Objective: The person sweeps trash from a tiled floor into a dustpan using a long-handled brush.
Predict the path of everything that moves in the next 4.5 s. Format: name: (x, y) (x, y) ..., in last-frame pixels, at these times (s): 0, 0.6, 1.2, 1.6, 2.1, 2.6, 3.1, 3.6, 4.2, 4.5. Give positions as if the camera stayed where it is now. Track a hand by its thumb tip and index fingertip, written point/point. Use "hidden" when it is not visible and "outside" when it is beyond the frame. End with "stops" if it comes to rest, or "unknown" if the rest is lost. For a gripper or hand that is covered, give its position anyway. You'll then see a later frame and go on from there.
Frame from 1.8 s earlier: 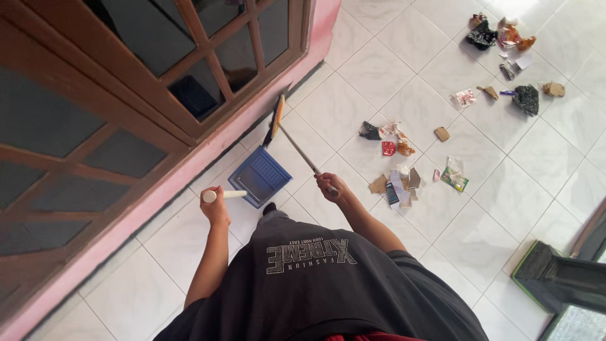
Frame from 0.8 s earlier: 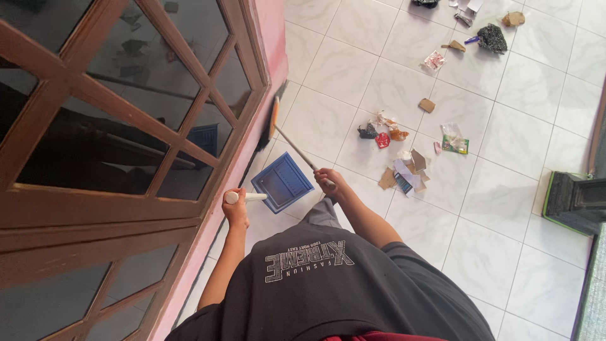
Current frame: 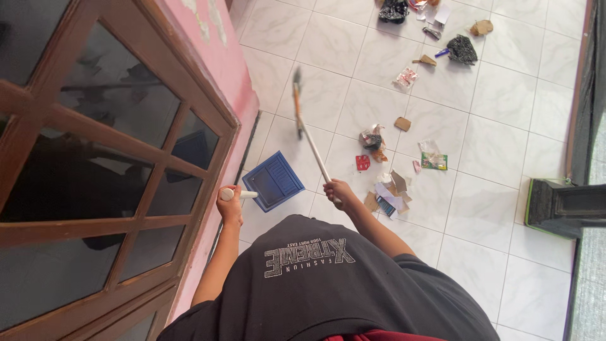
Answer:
blue long-handled dustpan: (273, 182) (303, 161) (306, 144) (318, 149) (327, 152) (330, 157) (370, 195) (384, 220) (409, 231) (433, 242)
long-handled brush with black bristles: (305, 130) (354, 125) (355, 121) (412, 219) (336, 261) (372, 193) outside (403, 254) outside outside
left hand: (239, 186)/(234, 188) (265, 150)/(260, 150) (289, 116)/(284, 114) (315, 118)/(311, 115) (319, 113)/(317, 107) (327, 116)/(326, 112) (371, 154)/(369, 149) (394, 188)/(392, 179) (416, 191)/(414, 186) (447, 211)/(445, 206)
right hand: (325, 184)/(325, 185) (350, 173)/(349, 174) (331, 190)/(330, 189) (317, 251)/(329, 250) (312, 245)/(311, 247) (330, 247)/(329, 238) (352, 331)/(350, 336) (358, 279)/(358, 282) outside outside

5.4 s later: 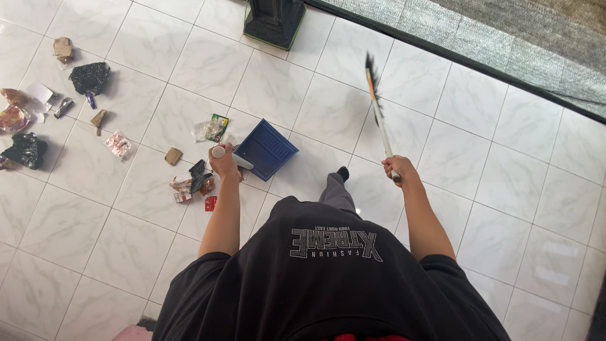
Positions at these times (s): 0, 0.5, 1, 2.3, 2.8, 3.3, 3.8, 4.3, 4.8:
blue long-handled dustpan: (263, 151) (275, 122) (270, 105) (218, 63) (209, 44) (191, 15) (171, 5) outside outside
long-handled brush with black bristles: (378, 112) (314, 94) (338, 43) outside outside outside outside outside outside
left hand: (229, 143)/(224, 146) (246, 110)/(241, 113) (232, 110)/(229, 114) (188, 71)/(186, 77) (173, 51)/(173, 58) (163, 27)/(163, 33) (139, 23)/(141, 29) outside/(102, 4) (83, 7)/(84, 12)
right hand: (384, 161)/(387, 161) (339, 134)/(340, 135) (394, 80)/(393, 80) (289, 13)/(290, 11) outside outside outside outside outside

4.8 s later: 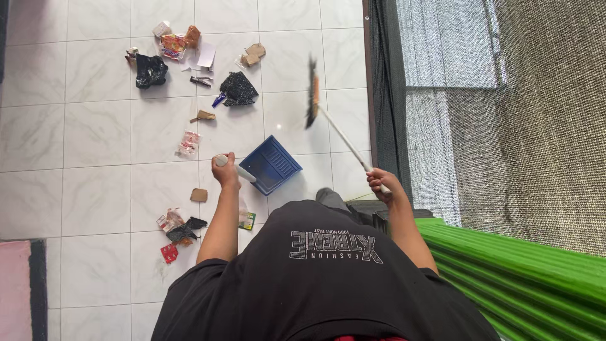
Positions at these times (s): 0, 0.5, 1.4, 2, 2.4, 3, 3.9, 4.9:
blue long-handled dustpan: (269, 166) (276, 131) (295, 67) (290, 50) (286, 21) outside outside outside
long-handled brush with black bristles: (324, 113) (360, 98) (394, 23) (304, 7) outside outside outside outside
left hand: (232, 152)/(227, 155) (245, 117)/(240, 121) (261, 53)/(257, 57) (257, 26)/(252, 32) (255, 9)/(251, 13) outside outside outside
right hand: (369, 172)/(368, 172) (359, 136)/(357, 140) (397, 71)/(396, 72) (372, 33)/(372, 36) (388, 1)/(392, 2) outside outside outside

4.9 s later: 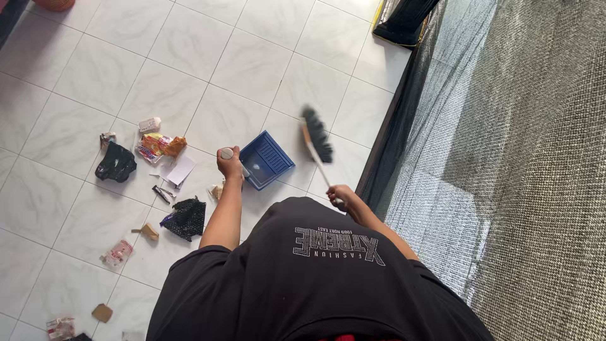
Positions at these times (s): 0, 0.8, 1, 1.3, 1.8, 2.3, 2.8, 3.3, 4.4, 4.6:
blue long-handled dustpan: (264, 161) (268, 117) (276, 104) (284, 96) (271, 75) (259, 52) (249, 41) (243, 25) outside outside
long-handled brush with black bristles: (315, 147) (403, 86) (380, 86) (304, 76) (367, 19) (308, 26) outside outside outside outside
left hand: (237, 145)/(231, 149) (233, 106)/(228, 111) (247, 94)/(242, 98) (252, 80)/(247, 84) (233, 69)/(230, 75) (229, 39)/(225, 44) (211, 30)/(208, 35) (210, 19)/(208, 25) outside outside
right hand: (327, 188)/(326, 191) (390, 120)/(389, 122) (372, 114)/(369, 115) (341, 105)/(343, 105) (387, 67)/(390, 66) (326, 59)/(321, 60) (346, 6)/(344, 9) (327, 1)/(325, 2) outside outside

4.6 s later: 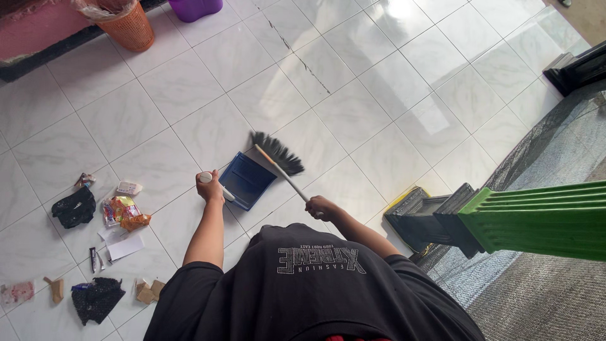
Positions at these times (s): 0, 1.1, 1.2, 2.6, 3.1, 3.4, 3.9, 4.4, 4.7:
blue long-handled dustpan: (246, 181) (221, 136) (220, 132) (236, 77) (232, 73) (233, 72) (224, 68) (178, 58) (172, 63)
long-handled brush with black bristles: (279, 165) (295, 104) (258, 112) (237, 52) outside (263, 38) outside outside (184, 40)
left hand: (216, 169)/(210, 172) (187, 118)/(182, 122) (186, 114)/(181, 118) (204, 69)/(199, 72) (203, 67)/(197, 69) (205, 67)/(201, 68) (179, 71)/(177, 76) (148, 60)/(146, 65) (139, 60)/(137, 65)
right hand: (304, 204)/(304, 206) (303, 140)/(302, 143) (285, 144)/(284, 147) (301, 58)/(300, 60) (314, 26)/(318, 26) (291, 61)/(292, 62) (307, 23)/(308, 22) (264, 24)/(266, 23) (229, 38)/(231, 40)

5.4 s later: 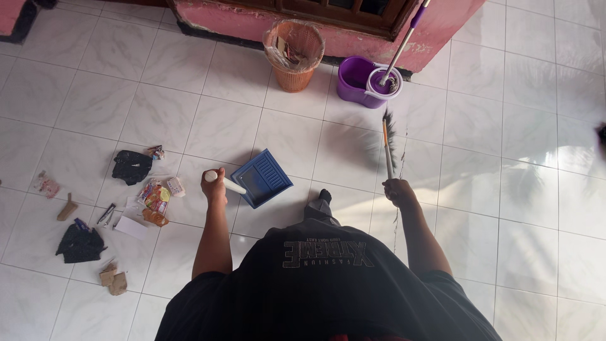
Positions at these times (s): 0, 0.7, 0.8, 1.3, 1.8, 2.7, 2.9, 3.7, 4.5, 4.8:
blue long-handled dustpan: (260, 179) (266, 158) (264, 155) (239, 145) (216, 155) (189, 162) (187, 156) (174, 103) (143, 66) (135, 64)
long-handled brush with black bristles: (388, 152) (280, 129) (287, 116) (328, 93) (226, 134) (199, 123) (174, 119) (189, 54) outside (137, 31)
left hand: (223, 168)/(219, 171) (234, 147)/(230, 151) (230, 149)/(226, 154) (205, 159)/(202, 164) (186, 159)/(183, 163) (160, 178)/(159, 183) (156, 170)/(155, 174) (146, 117)/(144, 122) (114, 81)/(112, 87) (103, 70)/(103, 76)
right hand: (382, 182)/(385, 186) (340, 139)/(337, 142) (351, 131)/(353, 134) (335, 120)/(337, 121) (269, 133)/(270, 134) (237, 123)/(239, 121) (235, 89)/(234, 95) (224, 65)/(226, 68) (202, 10)/(203, 7) (178, 37)/(179, 35)

